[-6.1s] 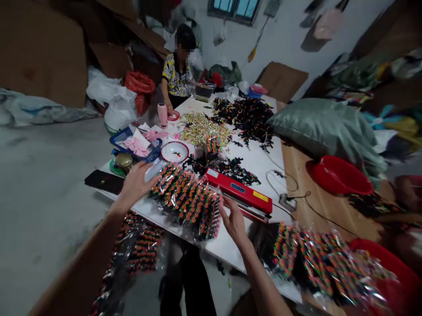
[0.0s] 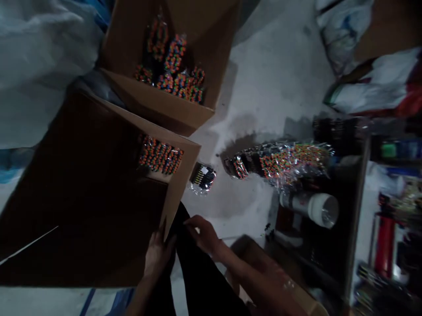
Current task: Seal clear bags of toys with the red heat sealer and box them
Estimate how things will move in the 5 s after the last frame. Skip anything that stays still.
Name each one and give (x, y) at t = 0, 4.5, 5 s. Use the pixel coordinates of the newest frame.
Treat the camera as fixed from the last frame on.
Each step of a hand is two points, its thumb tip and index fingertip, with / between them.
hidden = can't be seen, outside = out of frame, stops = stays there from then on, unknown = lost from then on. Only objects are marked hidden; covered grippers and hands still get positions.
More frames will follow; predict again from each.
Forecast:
left hand: (170, 241)/(164, 229) outside unknown
right hand: (190, 229)/(184, 227) outside outside

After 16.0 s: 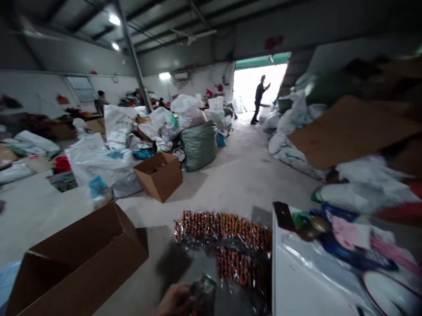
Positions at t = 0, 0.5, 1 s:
clear bag of colorful toys: (202, 296) (132, 229) (94, 194)

